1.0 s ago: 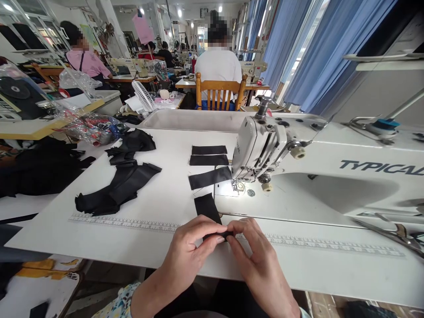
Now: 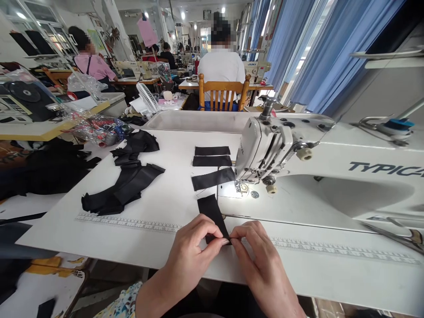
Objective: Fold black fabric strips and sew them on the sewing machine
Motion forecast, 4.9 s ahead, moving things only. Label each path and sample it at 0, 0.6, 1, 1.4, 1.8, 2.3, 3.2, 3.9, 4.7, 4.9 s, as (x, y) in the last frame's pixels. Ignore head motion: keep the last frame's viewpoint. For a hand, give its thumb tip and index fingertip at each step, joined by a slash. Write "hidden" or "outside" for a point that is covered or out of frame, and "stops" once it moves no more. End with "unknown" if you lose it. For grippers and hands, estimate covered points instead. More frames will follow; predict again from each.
black fabric strip: (213, 216) (213, 215) (212, 213) (211, 213) (211, 213) (212, 220) (207, 222) (207, 216) (200, 206) (199, 205)
left hand: (221, 236)/(219, 242) (220, 236)/(221, 238) (218, 242)/(217, 254) (216, 235)/(224, 228) (218, 234)/(220, 238) (213, 251)/(216, 262) (206, 254)/(207, 265) (203, 256)/(224, 258) (214, 247)/(214, 268) (223, 249)/(217, 262)
right hand: (237, 238)/(232, 245) (239, 238)/(236, 245) (240, 240)/(236, 247) (238, 240)/(236, 249) (238, 238)/(236, 248) (236, 250)/(235, 262) (234, 249)/(234, 259) (235, 243)/(236, 253) (238, 241)/(236, 250) (235, 238)/(234, 248)

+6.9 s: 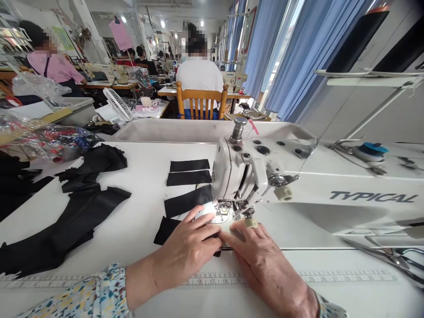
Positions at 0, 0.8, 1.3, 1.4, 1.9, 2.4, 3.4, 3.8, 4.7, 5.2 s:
black fabric strip: (171, 232) (172, 233) (170, 227) (171, 227) (170, 226) (171, 223) stops
left hand: (216, 239)/(217, 250) (212, 239)/(218, 243) (206, 226)/(220, 228) (205, 224)/(221, 227) (202, 229)/(222, 229) (203, 221)/(219, 223) (202, 220)/(217, 224) (202, 220)/(220, 223) (201, 220)/(218, 222) (209, 218)/(220, 228)
right hand: (242, 246)/(218, 236) (236, 244)/(219, 230) (233, 236)/(217, 221) (234, 236)/(218, 220) (234, 241)/(215, 228) (234, 232)/(218, 219) (232, 233)/(218, 217) (232, 231)/(218, 217) (232, 231)/(217, 218) (229, 234)/(227, 230)

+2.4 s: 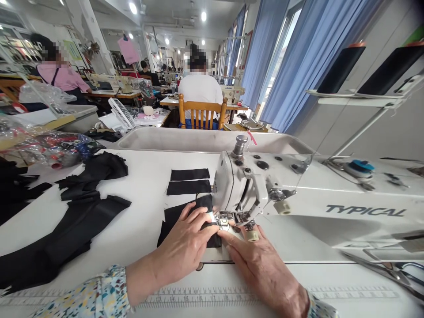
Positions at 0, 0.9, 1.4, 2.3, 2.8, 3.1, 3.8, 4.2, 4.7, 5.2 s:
black fabric strip: (171, 234) (171, 233) (172, 231) (170, 230) (171, 232) (170, 231) (214, 241) (215, 241) stops
left hand: (204, 233)/(220, 235) (203, 231)/(218, 236) (203, 231)/(221, 234) (201, 231)/(219, 234) (210, 230)/(221, 240) (211, 230)/(221, 240) (221, 230)/(219, 240) (218, 229)/(216, 240) (217, 228)/(218, 240) (218, 233)/(223, 239)
right hand: (234, 244)/(218, 230) (233, 245)/(218, 229) (232, 243)/(219, 228) (232, 243)/(217, 229) (230, 246)/(227, 242) (225, 245)/(225, 245) (230, 237)/(230, 250) (229, 242)/(228, 249) (230, 240)/(227, 243) (228, 240)/(224, 243)

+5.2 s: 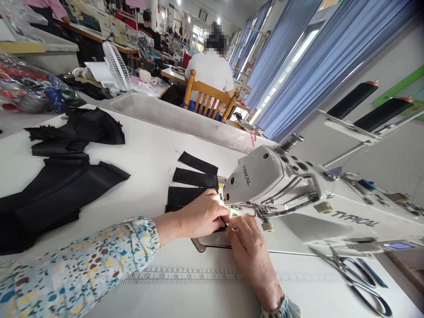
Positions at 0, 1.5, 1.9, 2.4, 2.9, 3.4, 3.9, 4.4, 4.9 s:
left hand: (221, 220)/(226, 226) (224, 220)/(224, 228) (224, 219)/(224, 227) (222, 219)/(224, 228) (221, 218)/(221, 228) (222, 219)/(219, 228) (217, 224)/(218, 235) (214, 222)/(218, 232) (213, 223)/(224, 235)
right hand: (232, 228)/(227, 229) (232, 228)/(231, 230) (230, 230)/(230, 230) (230, 228)/(228, 234) (231, 228)/(228, 236) (231, 226)/(228, 231) (231, 225)/(233, 237) (229, 228)/(227, 237) (238, 228)/(232, 229)

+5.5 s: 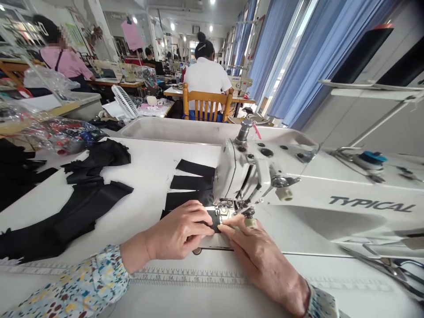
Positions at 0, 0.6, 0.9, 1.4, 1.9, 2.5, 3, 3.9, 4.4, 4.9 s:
black fabric strip: (212, 221) (215, 222) (214, 228) (216, 226) (217, 228) stops
left hand: (203, 230)/(216, 237) (206, 228)/(215, 238) (209, 223)/(214, 236) (215, 220)/(221, 226) (220, 219)/(220, 228) (218, 219)/(217, 228) (217, 221)/(221, 228) (216, 222)/(223, 228) (218, 221)/(222, 229) (217, 220)/(219, 230)
right hand: (236, 238)/(217, 229) (233, 238)/(223, 235) (225, 231)/(225, 234) (226, 226)/(227, 237) (222, 230)/(225, 232) (226, 228)/(224, 233) (227, 228)/(224, 234) (227, 229)/(221, 227) (227, 229)/(221, 228) (223, 229)/(225, 233)

